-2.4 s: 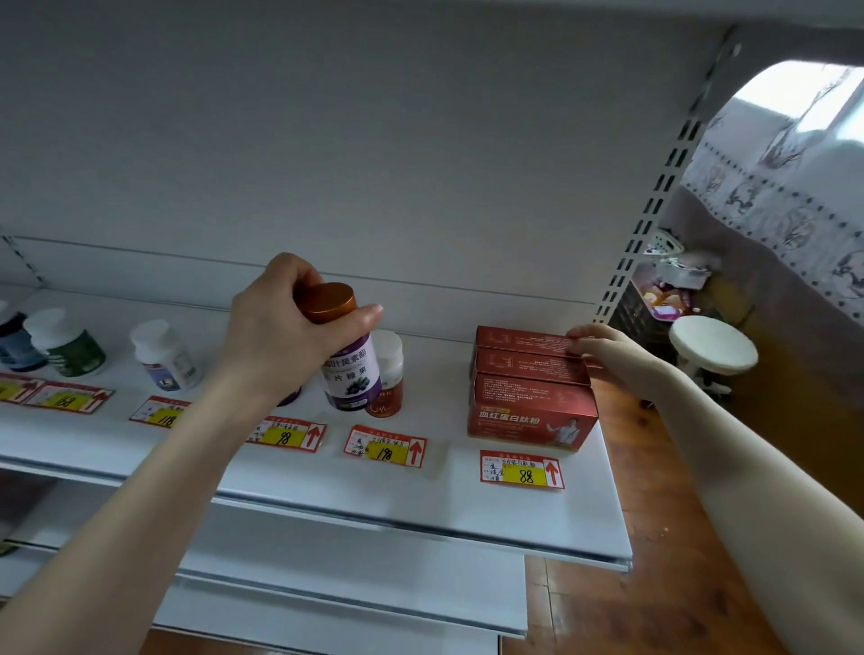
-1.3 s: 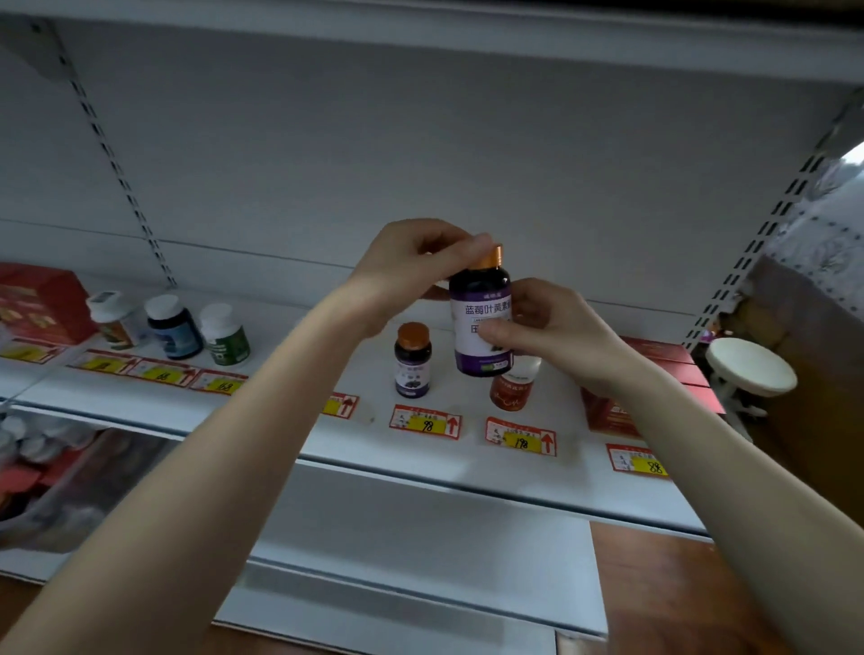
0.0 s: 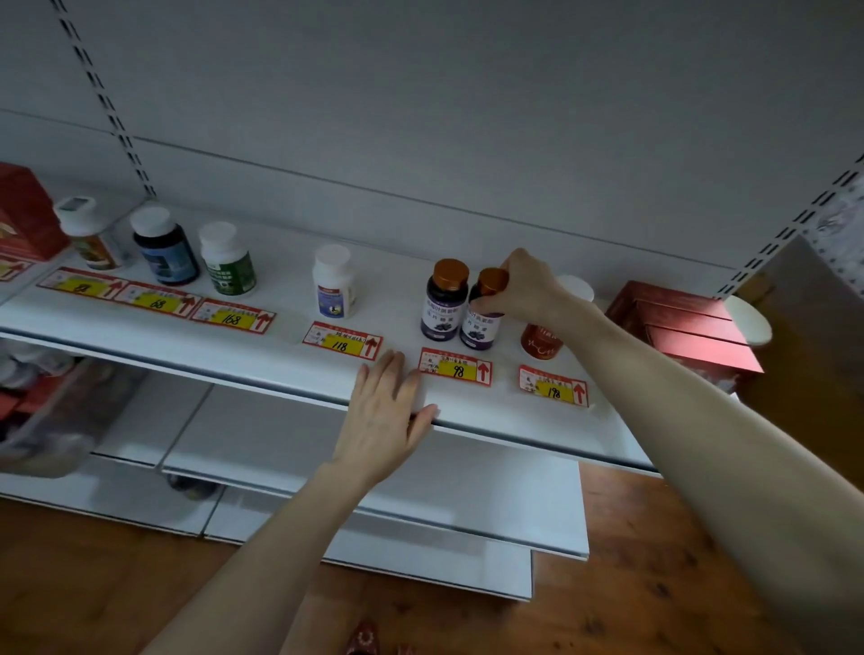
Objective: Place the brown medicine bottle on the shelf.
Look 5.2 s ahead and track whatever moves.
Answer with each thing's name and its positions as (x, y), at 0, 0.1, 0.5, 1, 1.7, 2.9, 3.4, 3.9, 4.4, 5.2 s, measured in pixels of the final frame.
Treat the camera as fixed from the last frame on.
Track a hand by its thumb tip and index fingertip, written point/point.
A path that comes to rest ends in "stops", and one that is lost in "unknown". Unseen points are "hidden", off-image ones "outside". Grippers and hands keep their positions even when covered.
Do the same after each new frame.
purple-label bottle with orange cap: hidden hidden hidden hidden hidden (2, 437) outside outside outside outside
left hand: (431, 407)/(408, 388) (429, 406)/(408, 389) (427, 405)/(408, 389) (396, 387)/(382, 372) outside outside outside outside outside outside
right hand: (468, 306)/(493, 286) (468, 305)/(492, 287) (467, 306)/(493, 281) (432, 220)/(428, 219) outside outside outside outside outside outside

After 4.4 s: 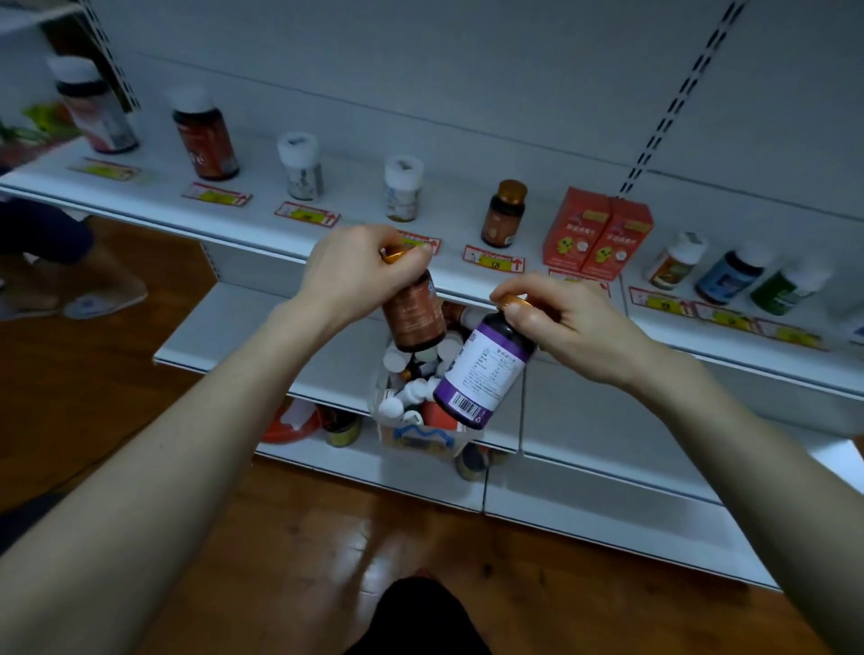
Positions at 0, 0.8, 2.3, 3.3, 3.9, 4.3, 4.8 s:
purple-label bottle with orange cap: (486, 367) (603, 381) outside outside outside outside hidden
brown medicine bottle: (412, 304) (484, 350) outside outside outside outside outside
left hand: (434, 248)/(392, 264) (519, 313)/(472, 313) outside outside outside outside outside
right hand: (510, 303)/(483, 296) (642, 378)/(651, 362) outside outside outside outside outside

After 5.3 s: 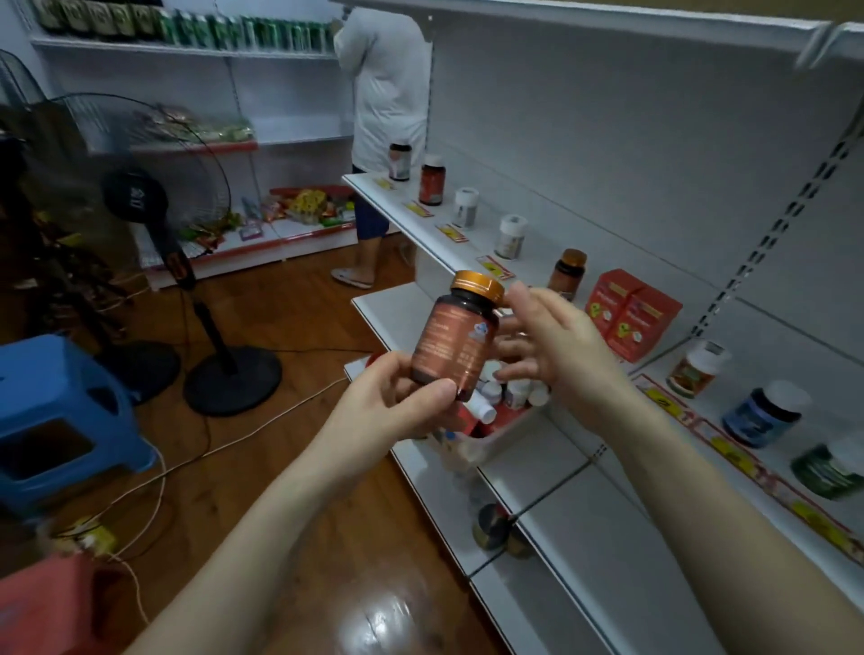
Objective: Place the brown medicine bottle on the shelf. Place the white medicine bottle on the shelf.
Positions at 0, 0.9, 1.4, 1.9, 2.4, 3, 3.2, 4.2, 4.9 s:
brown medicine bottle: (456, 338) (426, 234) (540, 210) (612, 216) (589, 257) stops
left hand: (464, 389)/(448, 367) (421, 252)/(421, 246) (486, 276)/(487, 274) (494, 320)/(502, 310) (497, 310)/(504, 309) (498, 308)/(505, 307) (498, 309)/(505, 308) (446, 295)/(442, 300) (428, 373)/(438, 364)
right hand: (508, 293)/(486, 302) (428, 205)/(433, 204) (550, 183)/(564, 183) (620, 192)/(636, 192) (586, 242)/(603, 239) (583, 248)/(599, 246) (584, 247)/(599, 246) (541, 220)/(545, 226) (475, 408)/(491, 408)

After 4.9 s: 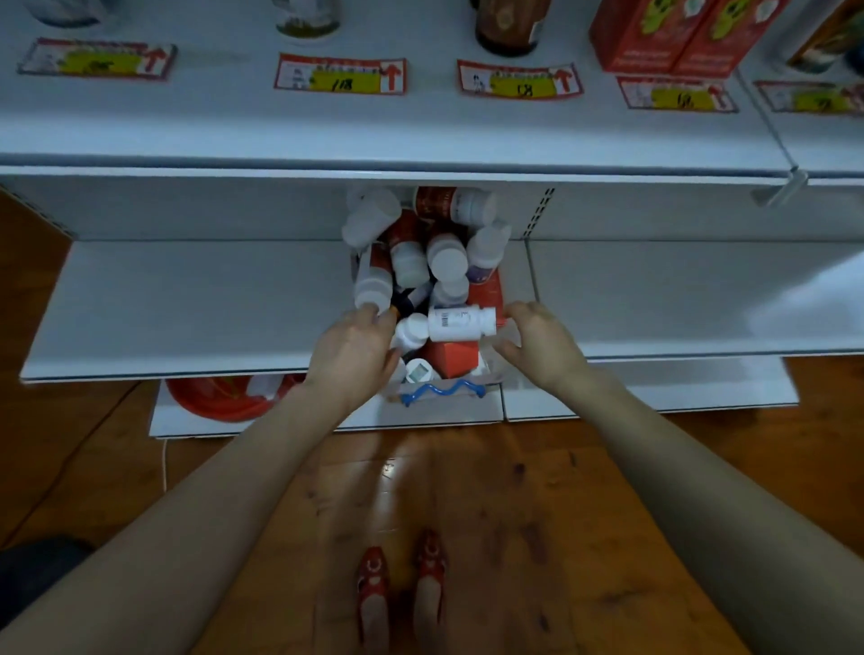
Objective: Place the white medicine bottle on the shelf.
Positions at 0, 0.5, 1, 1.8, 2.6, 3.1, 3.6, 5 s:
white bottle with blue label: (462, 323) (461, 326) (479, 335) (482, 308) outside outside outside outside
white bottle with red label: (445, 253) (451, 252) (373, 292) hidden hidden hidden outside outside
left hand: (382, 368)/(377, 339) (443, 266)/(468, 234) (354, 274)/(347, 238) unknown
right hand: (497, 338)/(503, 313) (481, 342)/(484, 309) (500, 343)/(491, 302) (587, 303)/(616, 184) outside outside outside outside

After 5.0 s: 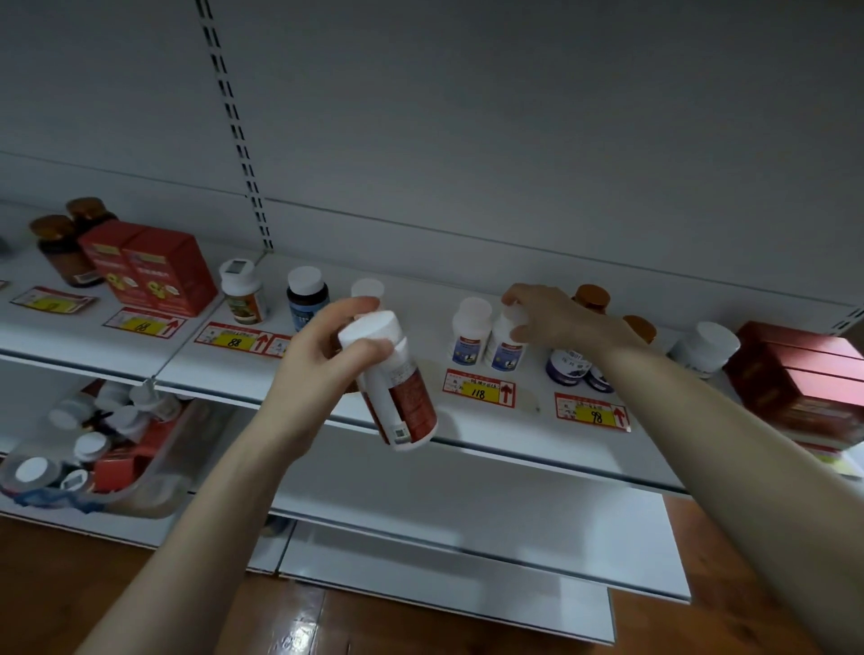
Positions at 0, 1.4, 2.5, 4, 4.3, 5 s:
white bottle with red label: (391, 381) (811, 442) (746, 375) hidden hidden hidden
white bottle with red label: hidden hidden hidden (57, 406) (57, 406) (70, 391)
left hand: (388, 346)/(387, 305) (810, 490)/(790, 433) (674, 514)/(666, 473) outside outside (51, 455)/(74, 416)
right hand: (512, 328)/(501, 292) (843, 390)/(831, 380) (746, 344)/(748, 328) outside/(0, 415) (23, 397)/(43, 398) (107, 415)/(121, 384)

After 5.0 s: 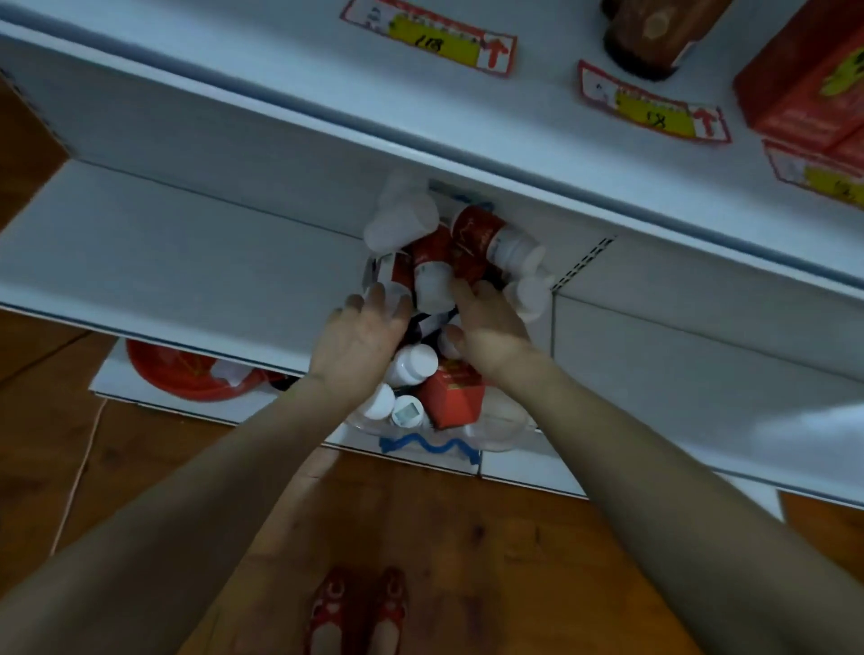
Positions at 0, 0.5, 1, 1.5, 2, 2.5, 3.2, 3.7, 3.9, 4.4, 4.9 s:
white bottle with red label: (393, 281) (390, 290) (347, 358) (325, 224) hidden hidden hidden outside outside outside outside
white bottle with red label: (432, 267) (432, 269) (452, 336) hidden hidden hidden hidden hidden hidden outside outside
left hand: (363, 374)/(382, 319) (364, 363)/(393, 317) (350, 373)/(328, 287) unknown
right hand: (448, 322)/(447, 273) (434, 314)/(426, 269) (462, 339)/(475, 278) unknown

